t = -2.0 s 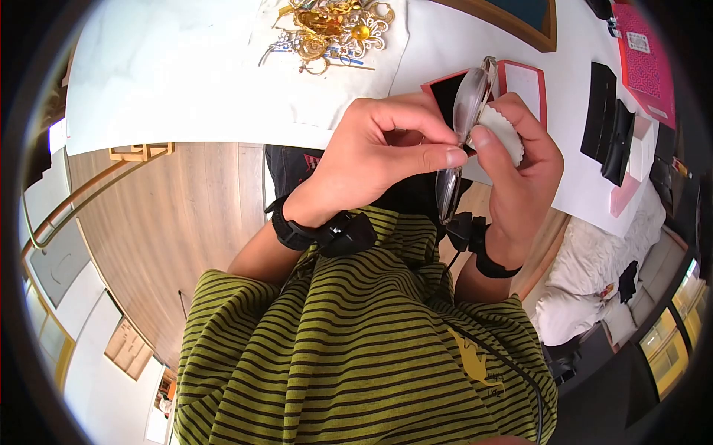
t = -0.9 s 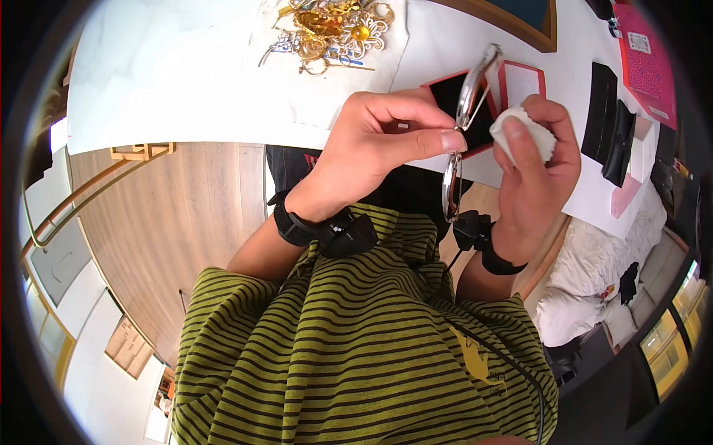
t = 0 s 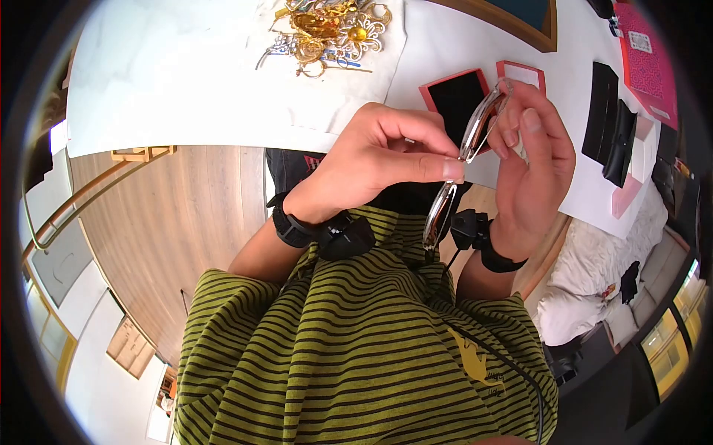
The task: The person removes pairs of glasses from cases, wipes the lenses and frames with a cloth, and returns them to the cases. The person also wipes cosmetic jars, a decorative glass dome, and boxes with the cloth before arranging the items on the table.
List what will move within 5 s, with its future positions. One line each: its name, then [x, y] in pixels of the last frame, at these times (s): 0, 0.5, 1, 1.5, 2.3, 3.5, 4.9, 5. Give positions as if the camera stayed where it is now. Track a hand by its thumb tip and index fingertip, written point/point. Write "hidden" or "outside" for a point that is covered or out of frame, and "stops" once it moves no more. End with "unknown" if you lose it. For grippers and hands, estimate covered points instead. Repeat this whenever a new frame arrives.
folding metal-framed glasses: [463, 159] [464, 164] [460, 122] [465, 130] [473, 179] [473, 105] [462, 110] [462, 110]
small white cleaning cloth: [520, 145] [519, 162] [544, 164] [512, 176] [505, 194] [516, 150] stops
left hand: [454, 170]/[451, 173] [454, 173]/[452, 176] [431, 110]/[441, 122] [428, 121]/[435, 113] [454, 156]/[456, 144] [428, 119]/[437, 106] [434, 126]/[439, 92] [434, 127]/[438, 91]
right hand: [527, 112]/[508, 78] [513, 117]/[500, 81] [511, 139]/[519, 110] [537, 150]/[513, 125] [511, 215]/[459, 161] [474, 130]/[493, 114] [476, 132]/[488, 106] [473, 129]/[487, 101]

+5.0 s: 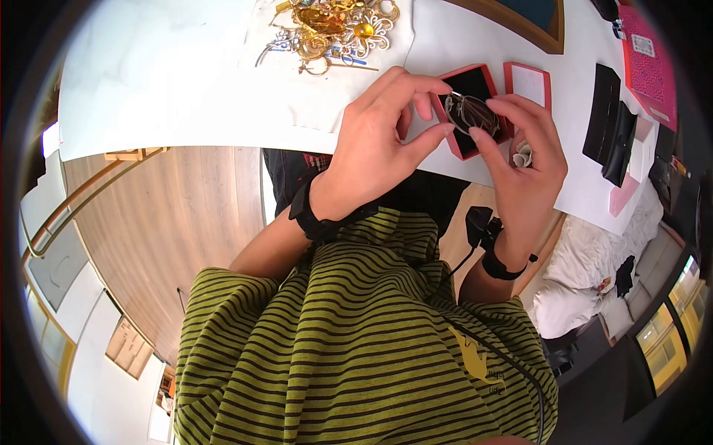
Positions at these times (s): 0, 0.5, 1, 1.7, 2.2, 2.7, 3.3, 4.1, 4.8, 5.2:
small white cleaning cloth: [522, 156] [511, 142] [529, 148] [549, 159] [509, 154] [518, 152] [511, 148] [539, 152] [570, 149] [541, 161]
red box lid with ribbon bow: [528, 89] [528, 89] [528, 89] [528, 89] [528, 89] [528, 89] [528, 89] [528, 89] [539, 108] [513, 112]
left hand: [440, 129]/[446, 93] [444, 134]/[448, 77] [443, 136]/[443, 83] stops
right hand: [479, 132]/[495, 105] [467, 120]/[493, 93] [494, 119]/[511, 108] [515, 129]/[532, 116] [472, 133]/[493, 122] [482, 128]/[501, 105] [469, 130]/[489, 96] [509, 122]/[522, 106] [535, 122]/[554, 119] [511, 134]/[532, 121]

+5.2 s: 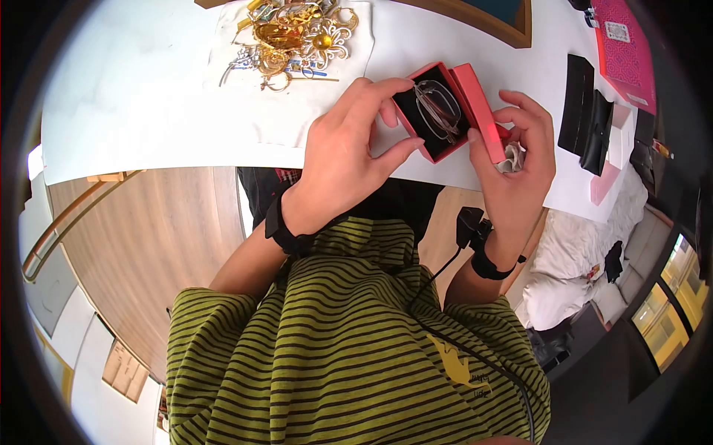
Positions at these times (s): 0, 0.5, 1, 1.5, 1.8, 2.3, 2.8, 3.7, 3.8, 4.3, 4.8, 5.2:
small white cleaning cloth: [511, 158] [495, 150] [475, 154] [460, 154] hidden hidden hidden hidden hidden hidden hidden hidden
red box base with black lining: [432, 112] [432, 112] [431, 114] [430, 116] [429, 117] [518, 130] [511, 124] [510, 121] [509, 120] [533, 117] [554, 54] outside
red box lid with ribbon bow: [478, 111] [458, 108] [436, 107] [433, 102] [446, 102] [535, 128] [524, 123] [520, 120] [520, 121] [544, 115] [565, 54] outside
left hand: [407, 144]/[409, 88] [407, 143]/[408, 88] [407, 144]/[402, 69] [393, 139]/[402, 81] [402, 139]/[415, 77] [396, 134]/[406, 102] [400, 132]/[409, 103] [398, 129]/[406, 104] [398, 130]/[406, 104] [402, 133]/[409, 103] [400, 141]/[407, 119] [399, 138]/[404, 121]
right hand: [479, 133]/[500, 118] [444, 142]/[478, 119] [426, 140]/[472, 91] [421, 139]/[466, 93] [435, 144]/[489, 96] [528, 155]/[565, 126] [519, 148]/[546, 113] [514, 158]/[543, 124] [515, 158]/[543, 125] [535, 146]/[567, 111] [559, 81]/[586, 73] [549, 5]/[568, 0]

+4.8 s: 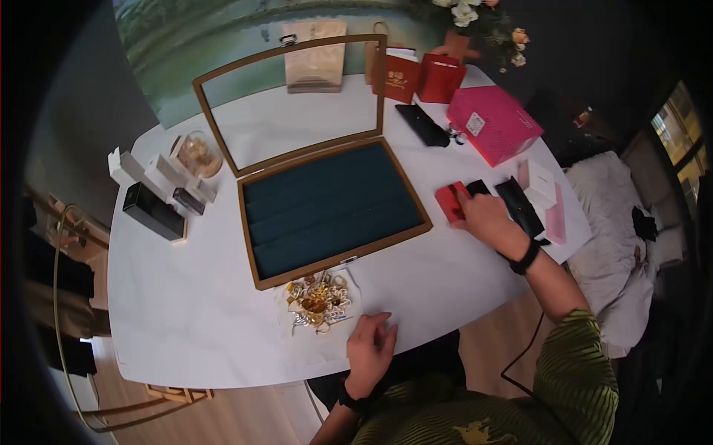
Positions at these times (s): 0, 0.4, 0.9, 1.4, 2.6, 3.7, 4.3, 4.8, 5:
small white cleaning cloth: hidden hidden hidden hidden [417, 336] [427, 319] [437, 311] stops
red box base with black lining: [448, 208] [413, 167] [403, 150] [403, 150] hidden hidden hidden hidden hidden
red box lid with ribbon bow: [453, 200] [418, 159] [405, 143] [405, 143] hidden hidden hidden hidden hidden
black leather glasses pouch with strap: [422, 125] [422, 125] [422, 125] [421, 124] [361, 326] [372, 323] [385, 323] [397, 319] [396, 320]
left hand: [394, 329]/[390, 318] [392, 328]/[389, 319] [390, 323]/[388, 316] [392, 321]/[393, 316] [368, 346]/[354, 302] [383, 340]/[373, 316] [382, 327]/[364, 308] [385, 328]/[342, 292] [396, 341]/[348, 291]
right hand: [456, 227]/[467, 202] [423, 183]/[430, 163] [441, 119]/[441, 118] [433, 131]/[445, 128] [398, 348]/[398, 328] [419, 297]/[419, 314] [416, 309]/[416, 305] [424, 313]/[419, 305] [417, 319]/[415, 312]

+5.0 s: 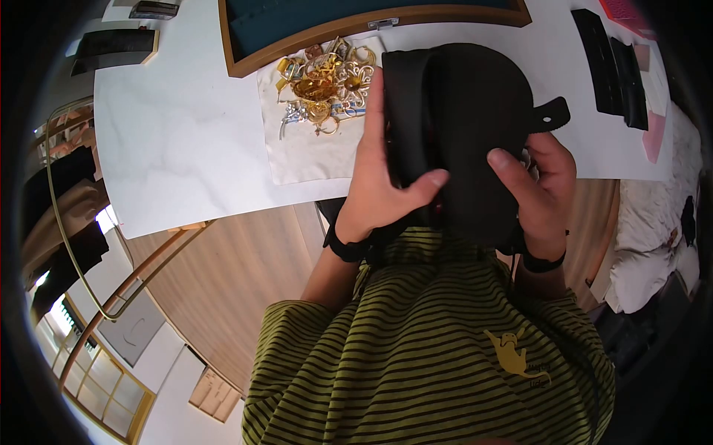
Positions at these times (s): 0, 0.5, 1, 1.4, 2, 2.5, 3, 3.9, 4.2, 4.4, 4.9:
small white cleaning cloth: [530, 165] [550, 136] [473, 159] [470, 144] hidden hidden hidden hidden hidden hidden hidden
black leather glasses pouch with strap: [451, 139] [435, 128] [437, 120] [440, 121] [453, 122] [460, 130] [453, 131] [448, 86] [450, 91] stops
dark sunglasses with red arms: hidden hidden hidden hidden hidden hidden [513, 127] [526, 127] [542, 114] [539, 115] [530, 115]
left hand: [444, 179]/[374, 71] [425, 173]/[352, 74] [451, 188]/[379, 76] [454, 189]/[386, 76] [463, 184]/[409, 79] [455, 179]/[412, 86] [442, 146]/[425, 132] [426, 129]/[395, 84] [426, 130]/[396, 86] stops
right hand: [494, 152]/[492, 137] [501, 109]/[540, 94] [446, 163]/[439, 145] [436, 151]/[428, 139] [456, 151]/[454, 132] [457, 153]/[459, 140] [481, 158]/[485, 146] [513, 117]/[512, 100] [527, 117]/[530, 86] [521, 117]/[524, 85] [516, 118]/[520, 83]

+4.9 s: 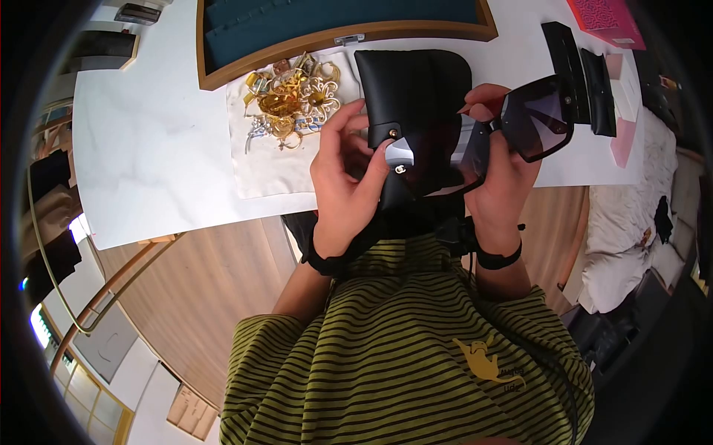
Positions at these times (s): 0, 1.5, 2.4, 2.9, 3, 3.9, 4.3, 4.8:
small white cleaning cloth: hidden [479, 195] [483, 195] [498, 193] [505, 186] hidden hidden hidden
black leather glasses pouch with strap: [412, 106] [409, 128] stops
dark sunglasses with red arms: [489, 127] [417, 197] [417, 204] [425, 203] [429, 201] [425, 189] [413, 161] [414, 159]
left hand: [387, 147]/[361, 103] [381, 187]/[388, 142] [385, 187]/[394, 167] [388, 185]/[396, 163] [387, 184]/[392, 160] [363, 164]/[345, 156] [347, 142]/[324, 159] [352, 140]/[336, 168]
right hand: [475, 130]/[479, 96] [434, 212]/[439, 196] [441, 215]/[451, 198] [521, 183]/[473, 199] [533, 167]/[484, 195] [610, 173]/[559, 211] [585, 224]/[537, 236] [548, 218]/[526, 220]

